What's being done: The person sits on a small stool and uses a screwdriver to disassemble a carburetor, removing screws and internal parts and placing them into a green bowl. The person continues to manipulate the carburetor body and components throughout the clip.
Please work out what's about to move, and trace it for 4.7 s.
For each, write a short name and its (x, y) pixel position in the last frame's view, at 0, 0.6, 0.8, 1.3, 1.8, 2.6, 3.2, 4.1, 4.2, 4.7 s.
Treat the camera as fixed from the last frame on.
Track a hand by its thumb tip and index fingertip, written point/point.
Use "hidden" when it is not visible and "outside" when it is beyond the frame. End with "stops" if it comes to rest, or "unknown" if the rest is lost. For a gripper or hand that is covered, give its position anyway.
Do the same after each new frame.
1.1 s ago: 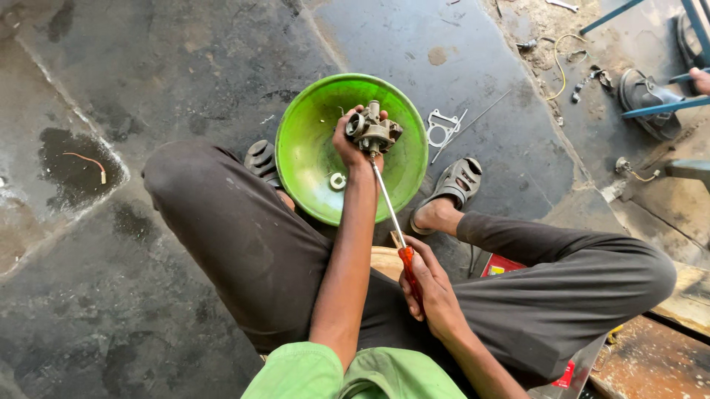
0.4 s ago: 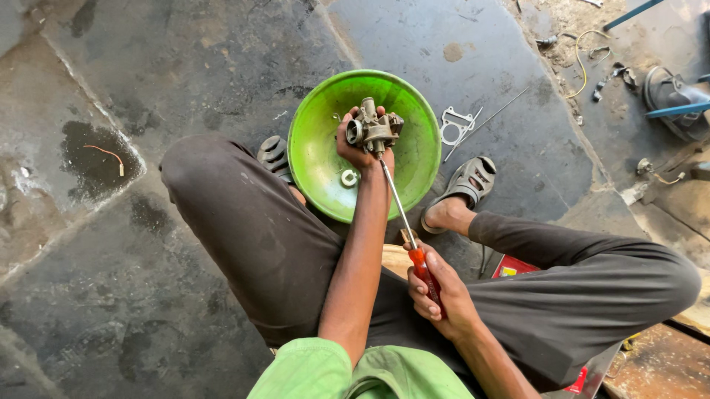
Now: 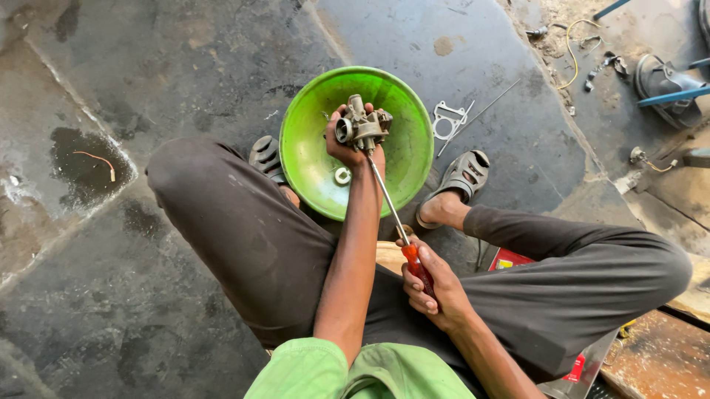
red-handled screwdriver: (403, 234) (404, 234) (406, 235) (423, 225) (424, 227) (408, 231) (407, 231) (412, 227) (416, 221) (425, 216)
right hand: (425, 248)/(399, 245) (426, 248)/(400, 244) (428, 246)/(401, 243) (423, 250)/(424, 230) (432, 254)/(433, 234) (427, 252)/(405, 245) (425, 251)/(402, 244) (424, 255)/(424, 240) (425, 248)/(425, 233) (445, 229)/(431, 245)

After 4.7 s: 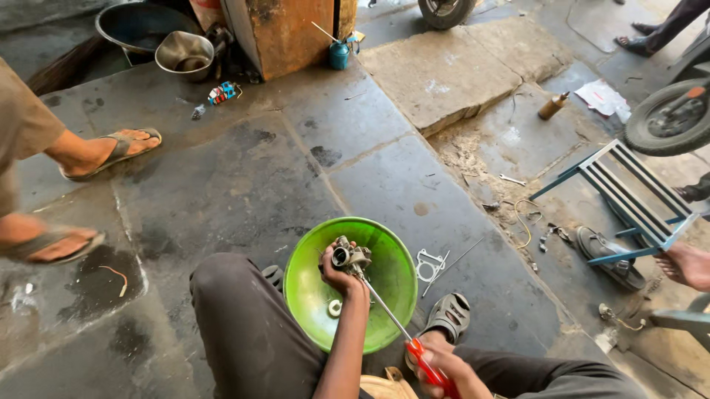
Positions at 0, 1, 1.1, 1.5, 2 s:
red-handled screwdriver: (408, 338) (390, 343) (390, 344) (386, 343) (398, 341)
right hand: (427, 352)/(415, 369) (403, 364)/(393, 352) (404, 364)/(392, 353) (403, 364)/(385, 353) (414, 366)/(401, 347)

